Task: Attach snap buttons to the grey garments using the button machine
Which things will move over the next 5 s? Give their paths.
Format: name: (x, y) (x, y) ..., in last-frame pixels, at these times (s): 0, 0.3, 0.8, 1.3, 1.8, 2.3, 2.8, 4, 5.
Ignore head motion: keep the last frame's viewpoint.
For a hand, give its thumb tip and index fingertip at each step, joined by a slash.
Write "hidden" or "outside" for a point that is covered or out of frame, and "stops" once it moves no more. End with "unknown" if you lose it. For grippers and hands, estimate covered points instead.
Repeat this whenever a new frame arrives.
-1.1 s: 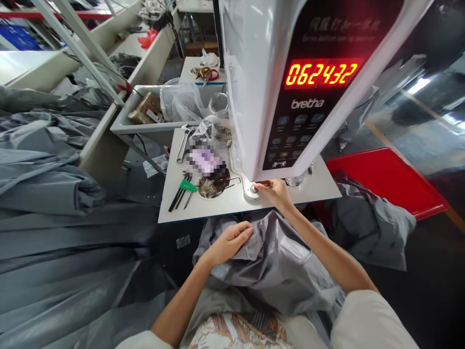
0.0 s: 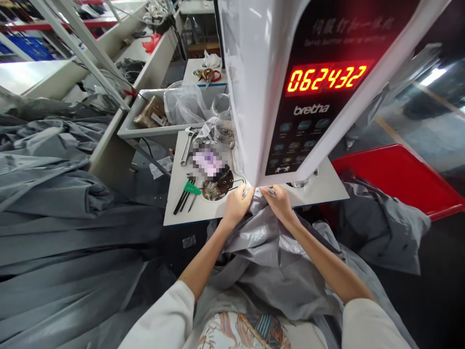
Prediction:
left hand: (253, 187)/(249, 197) (252, 188)/(251, 195) (251, 189)/(253, 191) (258, 193)/(257, 190) stops
right hand: (262, 187)/(264, 192) (263, 186)/(263, 191) (267, 186)/(265, 190) (270, 189)/(266, 191) (306, 181)/(301, 181) (303, 181)/(297, 182) (308, 181)/(300, 181) (292, 189)/(285, 187) (262, 193)/(255, 189)

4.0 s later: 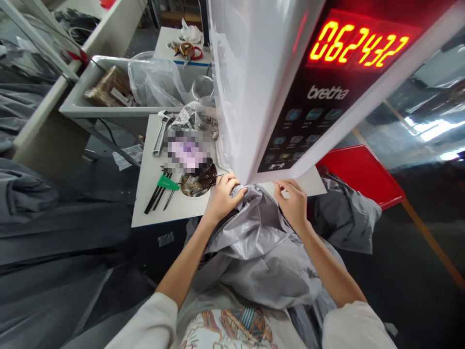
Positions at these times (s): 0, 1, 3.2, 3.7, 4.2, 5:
grey garment: (258, 247) (249, 252) (260, 253) (259, 251) (258, 248) (251, 250)
right hand: (279, 185)/(271, 183) (248, 189)/(240, 184) (279, 163)/(276, 166) unknown

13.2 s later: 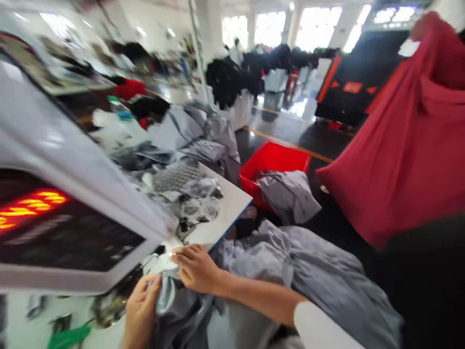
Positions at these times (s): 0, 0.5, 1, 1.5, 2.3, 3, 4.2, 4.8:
grey garment: (251, 286) (225, 318) (218, 322) (201, 328) (211, 314) (214, 308) stops
left hand: (160, 277)/(158, 280) (158, 273)/(160, 279) (157, 270)/(160, 277) (158, 264)/(163, 276) (162, 253)/(160, 252) (172, 255)/(169, 250) stops
right hand: (177, 262)/(166, 257) (193, 231)/(185, 231) (197, 224)/(192, 226) (171, 256)/(175, 259) (175, 242)/(179, 242) (190, 237)/(190, 239) (212, 206)/(208, 208) (199, 214)/(197, 215)

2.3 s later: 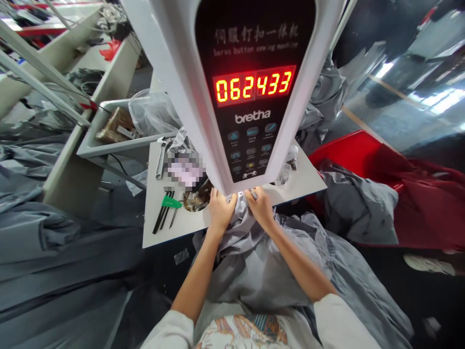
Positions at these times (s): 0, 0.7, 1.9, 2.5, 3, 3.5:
left hand: (234, 192)/(231, 190) (241, 199)/(238, 193) stops
right hand: (246, 190)/(247, 192) (258, 193)/(256, 195) (282, 178)/(277, 177) (277, 179)/(273, 178) (244, 193)/(240, 193) (249, 202)/(239, 194)

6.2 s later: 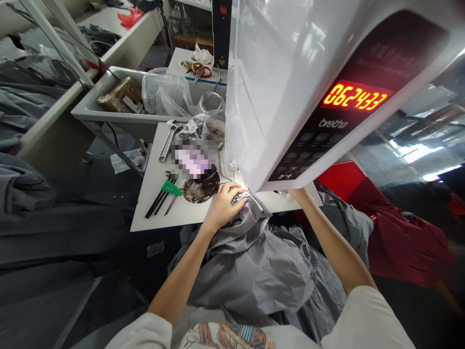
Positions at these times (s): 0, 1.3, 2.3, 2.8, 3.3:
grey garment: (260, 264) (255, 260) (250, 269) (246, 271) (247, 272)
right hand: (280, 175)/(277, 179) (253, 191)/(258, 197) stops

